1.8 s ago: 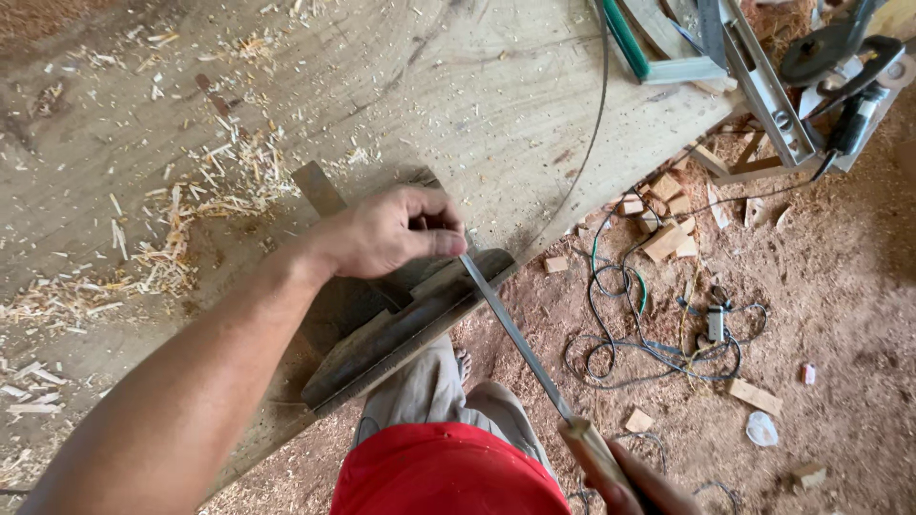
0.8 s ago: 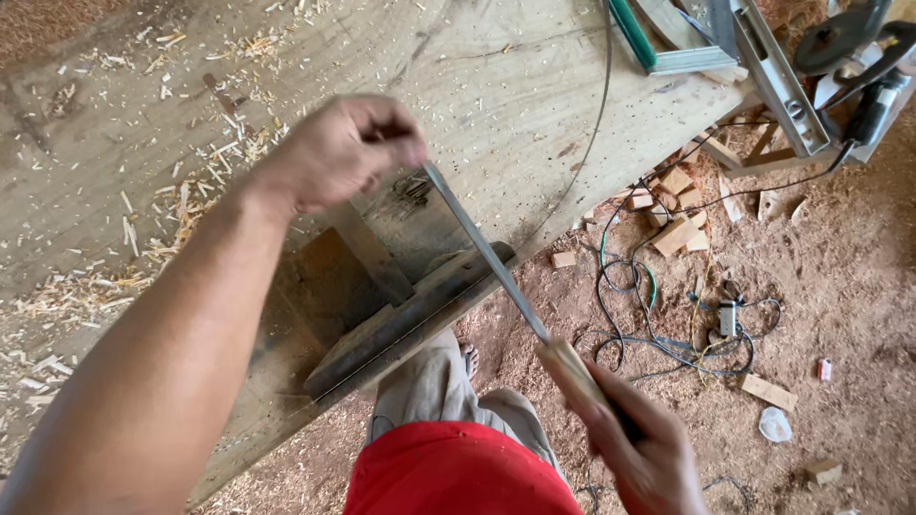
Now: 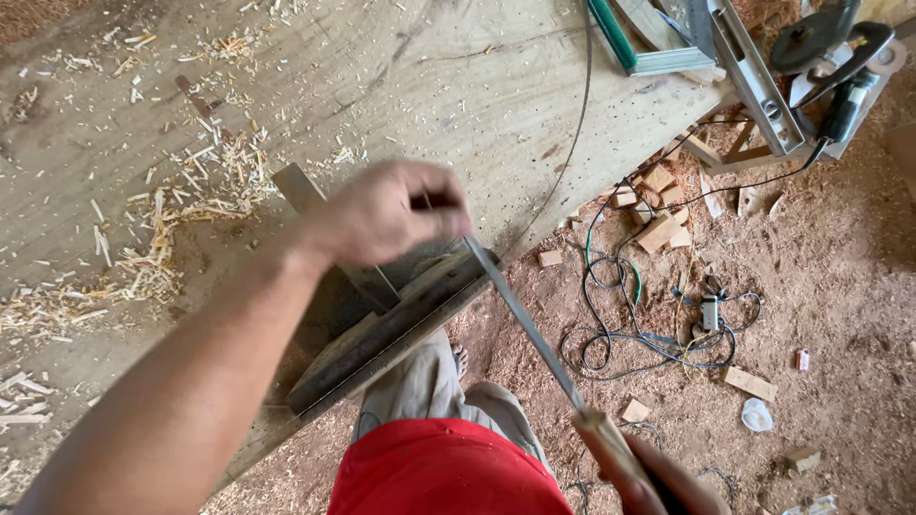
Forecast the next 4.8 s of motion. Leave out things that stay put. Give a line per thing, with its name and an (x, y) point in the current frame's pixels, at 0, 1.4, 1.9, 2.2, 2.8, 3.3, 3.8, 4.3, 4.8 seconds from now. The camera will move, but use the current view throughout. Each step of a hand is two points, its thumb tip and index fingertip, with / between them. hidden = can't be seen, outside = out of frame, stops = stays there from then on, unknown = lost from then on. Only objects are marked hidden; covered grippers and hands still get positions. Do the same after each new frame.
metal file with wooden handle: (565, 386) (576, 394) (531, 318) (564, 384) (580, 378) (520, 298) (527, 320) (576, 384) (497, 228)
left hand: (454, 225)/(449, 228) (474, 235)/(467, 241) (421, 155)/(415, 159) (464, 237)/(460, 238) (475, 224)/(468, 228) (417, 130)/(411, 140) (430, 166)/(426, 170) (482, 243)/(476, 243) (367, 46)/(368, 59)
right hand: (630, 469)/(616, 426) (632, 460)/(628, 418) (598, 405)/(594, 369) (624, 454)/(620, 422) (634, 464)/(626, 421) (578, 385)/(575, 351) (587, 403)/(584, 368) (634, 459)/(633, 418) (576, 331)/(574, 293)

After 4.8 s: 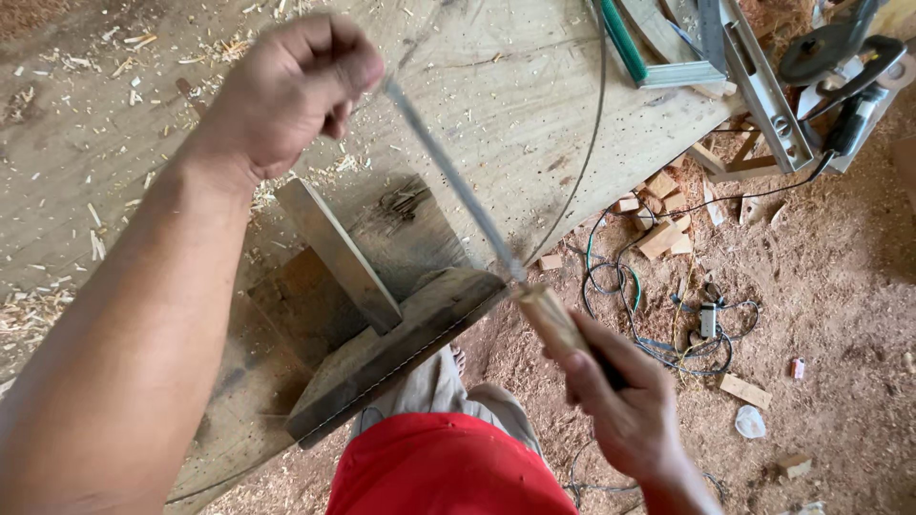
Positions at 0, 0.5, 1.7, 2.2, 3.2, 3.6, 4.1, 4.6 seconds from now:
metal file with wooden handle: (505, 259) (657, 212) (569, 394) (506, 281) (550, 111) (558, 119) stops
bandsaw blade loop: (540, 248) (540, 248) (540, 248) (540, 248) (540, 248) (540, 248) (540, 248) (487, 292)
left hand: (379, 73)/(378, 84) (248, 170)/(260, 177) (478, 268)/(476, 265) (391, 112)/(393, 122) (159, 514)/(140, 506) (220, 477)/(180, 462) (249, 455)/(203, 421) (214, 497)/(189, 478)
right hand: (580, 362)/(579, 320) (676, 290)/(656, 280) (610, 449)/(609, 408) (574, 371)/(572, 326) (562, 161)/(576, 138) (591, 154)/(616, 114) (616, 122)/(588, 67) (652, 136)/(646, 119)

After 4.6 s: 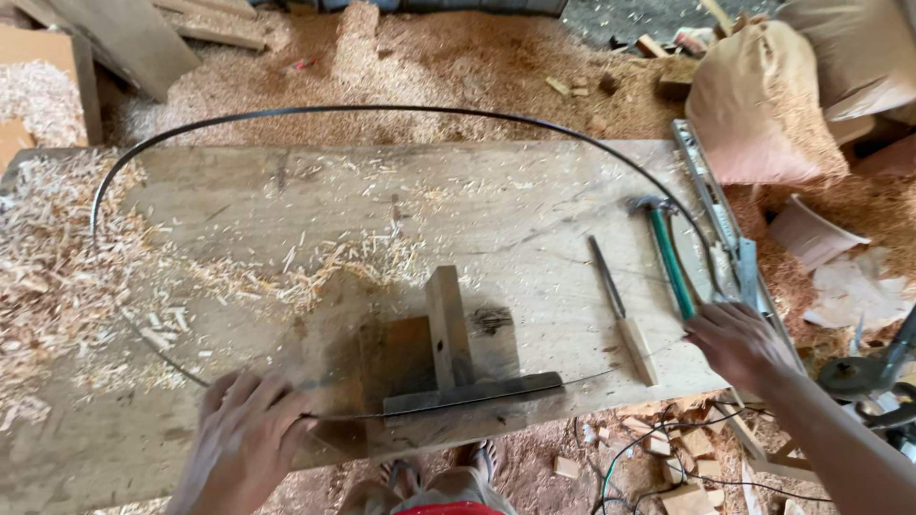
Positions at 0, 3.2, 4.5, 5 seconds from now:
metal file with wooden handle: (621, 313) (628, 428) outside outside
bandsaw blade loop: (544, 388) (579, 378) stops
right hand: (688, 340)/(685, 327) (599, 472)/(624, 479) outside outside

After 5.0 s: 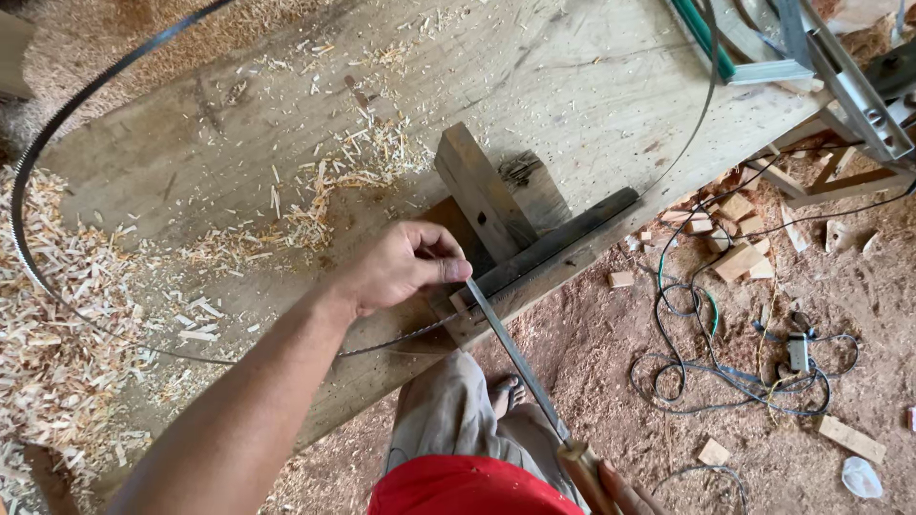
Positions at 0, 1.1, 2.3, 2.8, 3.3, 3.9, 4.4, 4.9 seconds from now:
metal file with wooden handle: (542, 403) (540, 380) (510, 322) (524, 354) (553, 405) (552, 392) (564, 415) (569, 383)
left hand: (462, 267)/(461, 266) (439, 210)/(440, 215) (426, 175)/(427, 182) (436, 201)/(435, 205) (464, 255)/(460, 254) (460, 236)/(458, 238) (484, 272)/(479, 272) (469, 216)/(466, 219)
right hand: (592, 485)/(609, 437) (589, 459)/(592, 413) (573, 442)/(579, 398) (577, 449)/(586, 409) (604, 482)/(613, 436) (595, 455)/(604, 413) (617, 482)/(627, 441) (618, 460)/(628, 417)

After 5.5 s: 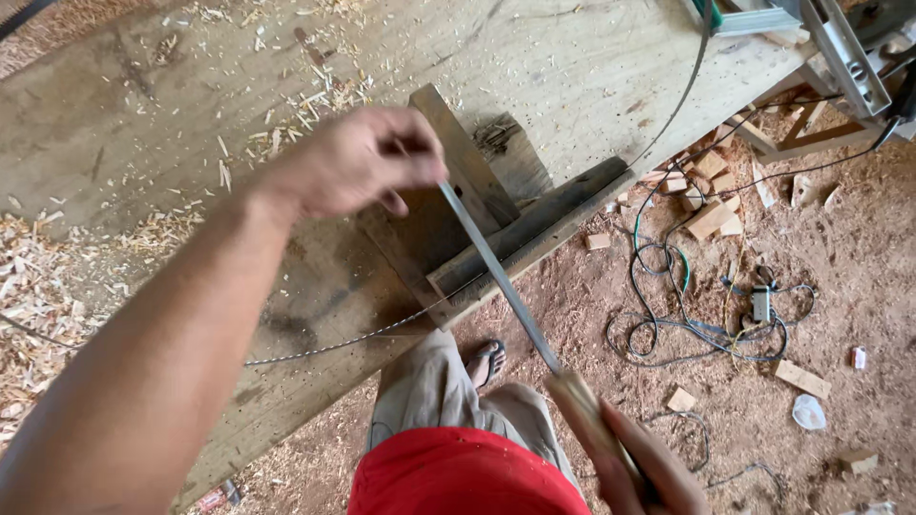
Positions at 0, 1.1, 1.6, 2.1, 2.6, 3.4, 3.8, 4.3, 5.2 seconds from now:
metal file with wooden handle: (547, 355) (494, 285) (537, 357) (570, 397) (581, 382) (570, 385) (565, 343) (509, 276) (586, 382)
left hand: (438, 173)/(435, 180) (404, 130)/(401, 137) (440, 197)/(437, 202) (478, 247)/(471, 247) (474, 216)/(470, 218) (481, 235)/(473, 234) (464, 167)/(458, 170) (419, 113)/(417, 120) (493, 232)/(484, 233)
right hand: (594, 442)/(605, 394) (560, 397)/(570, 356) (577, 422)/(589, 380) (621, 450)/(633, 405) (625, 450)/(637, 404) (616, 444)/(628, 406) (611, 417)/(620, 373) (573, 385)/(581, 345) (645, 468)/(653, 433)

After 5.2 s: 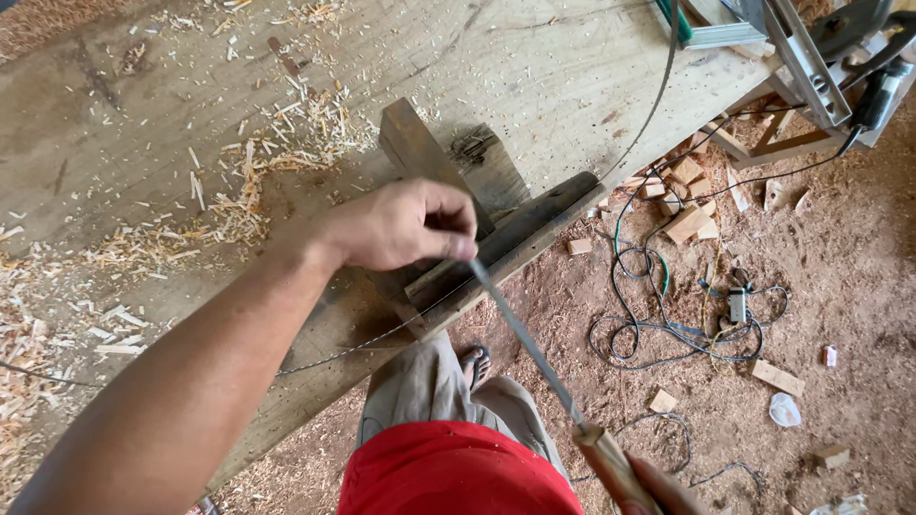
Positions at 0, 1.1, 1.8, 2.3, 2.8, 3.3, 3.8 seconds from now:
metal file with wooden handle: (563, 396) (514, 308) (508, 303) (518, 328) (567, 389) (575, 376) (531, 314)
left hand: (469, 248)/(461, 248) (416, 132)/(413, 137) (413, 134)/(411, 137) (424, 163)/(423, 169) (477, 240)/(469, 239) (468, 209)/(466, 209) (433, 144)/(429, 147)
right hand: (622, 479)/(630, 444) (568, 398)/(573, 359) (569, 401)/(575, 364) (569, 417)/(579, 377) (622, 470)/(632, 430) (620, 432)/(627, 392) (584, 408)/(590, 368)

